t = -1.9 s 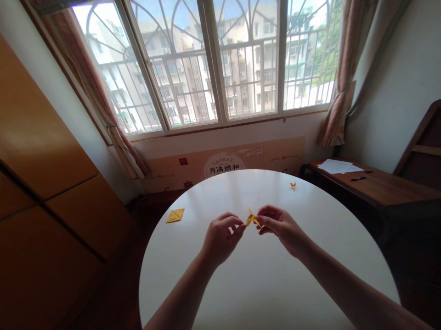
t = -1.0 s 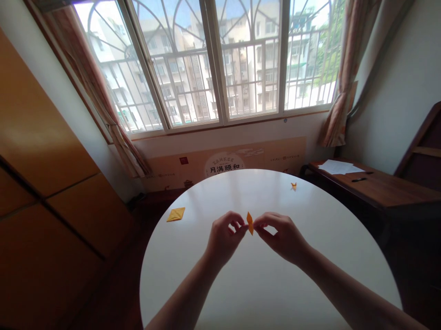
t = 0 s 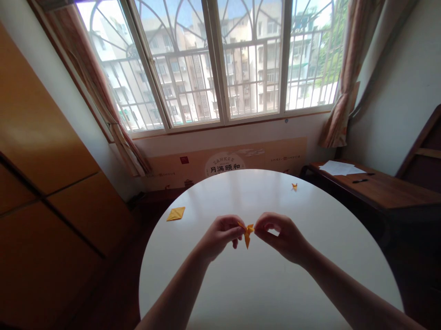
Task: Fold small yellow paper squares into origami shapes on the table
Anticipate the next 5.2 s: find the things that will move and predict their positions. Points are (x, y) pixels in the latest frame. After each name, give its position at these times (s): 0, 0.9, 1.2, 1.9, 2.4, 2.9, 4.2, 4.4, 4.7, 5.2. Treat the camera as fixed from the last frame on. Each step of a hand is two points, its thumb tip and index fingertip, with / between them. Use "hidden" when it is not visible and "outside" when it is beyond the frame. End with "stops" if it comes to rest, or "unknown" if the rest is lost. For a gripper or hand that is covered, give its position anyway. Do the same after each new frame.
yellow origami paper: (248, 233) (250, 230) (251, 228) (251, 226) (252, 223) (248, 221) (248, 227) (251, 221) stops
left hand: (247, 229)/(245, 233) (250, 227)/(247, 230) (252, 229)/(249, 230) (247, 226)/(247, 226) (249, 223)/(246, 223) (244, 216)/(243, 224) (244, 219)/(243, 221) (244, 218)/(240, 223) (249, 223)/(248, 227) (248, 226)/(249, 227)
right hand: (256, 230)/(256, 233) (254, 229)/(254, 231) (254, 230)/(254, 230) (255, 225)/(256, 227) (258, 225)/(258, 226) (256, 227)/(258, 230) (249, 227)/(250, 224) (251, 222)/(252, 220) (251, 225)/(251, 222) (251, 226)/(250, 218)

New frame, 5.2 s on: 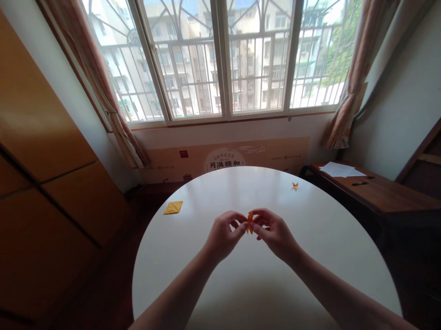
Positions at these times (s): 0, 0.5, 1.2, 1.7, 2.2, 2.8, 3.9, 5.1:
right hand: (250, 224)/(249, 216) (248, 226)/(249, 223) (251, 217)/(251, 219) (251, 216)/(252, 219) (251, 218)/(252, 221) (249, 221)/(253, 226) (251, 219)/(251, 223) (248, 226)/(250, 215)

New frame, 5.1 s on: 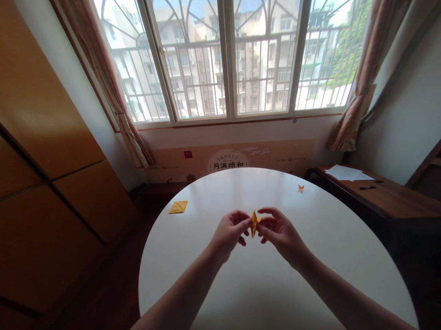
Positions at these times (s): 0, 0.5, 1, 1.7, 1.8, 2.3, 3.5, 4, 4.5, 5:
left hand: (255, 220)/(250, 223) (250, 225)/(254, 225) (255, 227)/(256, 225) (250, 224)/(250, 226) (248, 224)/(249, 226) (251, 222)/(246, 224) (255, 220)/(248, 218) (248, 218)/(242, 215) (247, 218)/(241, 215) (249, 225)/(250, 216)
right hand: (256, 227)/(258, 215) (256, 227)/(258, 219) (258, 226)/(258, 223) (256, 224)/(257, 221) (258, 222)/(258, 217) (255, 225)/(253, 219) (258, 226)/(257, 225) (257, 226)/(257, 227) (257, 225)/(258, 226) (259, 222)/(260, 223)

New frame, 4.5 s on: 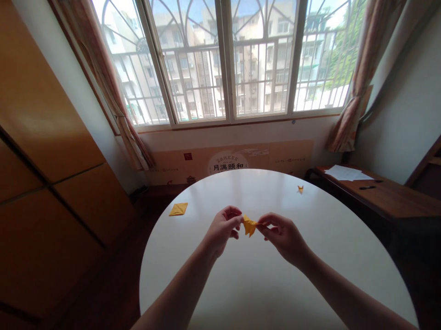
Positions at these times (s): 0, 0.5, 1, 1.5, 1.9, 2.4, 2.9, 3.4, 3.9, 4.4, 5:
yellow origami paper: (249, 225) (252, 223) (251, 224) (249, 225) (249, 225) (252, 217) (252, 219) (253, 222) (254, 223) (255, 224) (260, 227)
left hand: (246, 219)/(240, 216) (248, 226)/(250, 217) (247, 219)/(249, 221) (247, 218)/(247, 223) (248, 217)/(247, 221) (239, 213)/(239, 214) (251, 219)/(251, 221) (254, 224)/(253, 227) (255, 226)/(257, 229) (256, 229)/(259, 229) (255, 227)/(255, 228)
right hand: (256, 226)/(257, 227) (258, 223)/(260, 224) (258, 221)/(259, 226) (258, 223)/(260, 227) (258, 224)/(261, 228) (255, 224)/(257, 231) (253, 227)/(255, 233) (255, 227)/(260, 227) (257, 227)/(261, 229) (261, 226)/(262, 223) (262, 225)/(263, 218)

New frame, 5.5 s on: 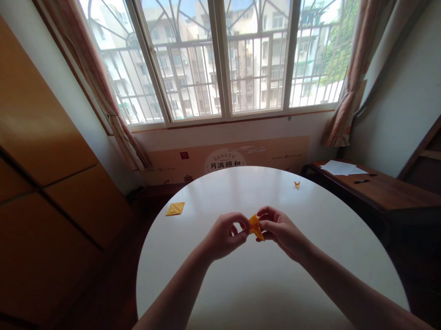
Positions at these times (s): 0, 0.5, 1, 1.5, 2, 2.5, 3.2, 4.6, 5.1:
left hand: (245, 234)/(251, 232) (243, 233)/(259, 236) (242, 228)/(252, 229) (253, 229)/(248, 230) (249, 226)/(254, 224) (249, 226)/(253, 224) (252, 222)/(250, 226) (251, 229)/(252, 225) (250, 228)/(250, 224)
right hand: (257, 224)/(258, 217) (257, 225)/(255, 218) (258, 221)/(257, 216) (258, 220)/(258, 216) (258, 220)/(257, 215) (258, 218)/(258, 213) (256, 225)/(252, 223) (257, 229)/(257, 231) (258, 232)/(256, 231)

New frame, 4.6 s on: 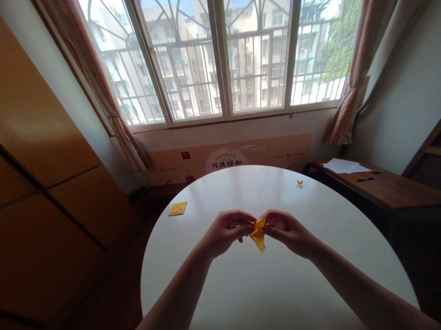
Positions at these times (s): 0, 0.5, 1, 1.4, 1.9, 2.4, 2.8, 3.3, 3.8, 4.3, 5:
yellow origami paper: (258, 234) (257, 233) (251, 220) (254, 218) (255, 218) (256, 221) (257, 224) (259, 225) (258, 222) (258, 219) (258, 226)
left hand: (256, 229)/(257, 224) (255, 227)/(254, 223) (246, 208)/(250, 221) (251, 215)/(249, 218) (253, 220)/(250, 219) (256, 223)/(253, 219) (254, 221)/(252, 221) (253, 221)/(256, 224) (251, 219)/(255, 220) (260, 227)/(262, 226) (255, 226)/(258, 229)
right hand: (263, 228)/(262, 231) (264, 231)/(261, 231) (262, 222)/(260, 223) (262, 224)/(259, 225) (263, 224)/(259, 225) (260, 225)/(258, 226) (259, 225)/(257, 228) (260, 219)/(258, 228) (261, 217)/(259, 224) (260, 220)/(258, 228) (261, 224)/(257, 228)

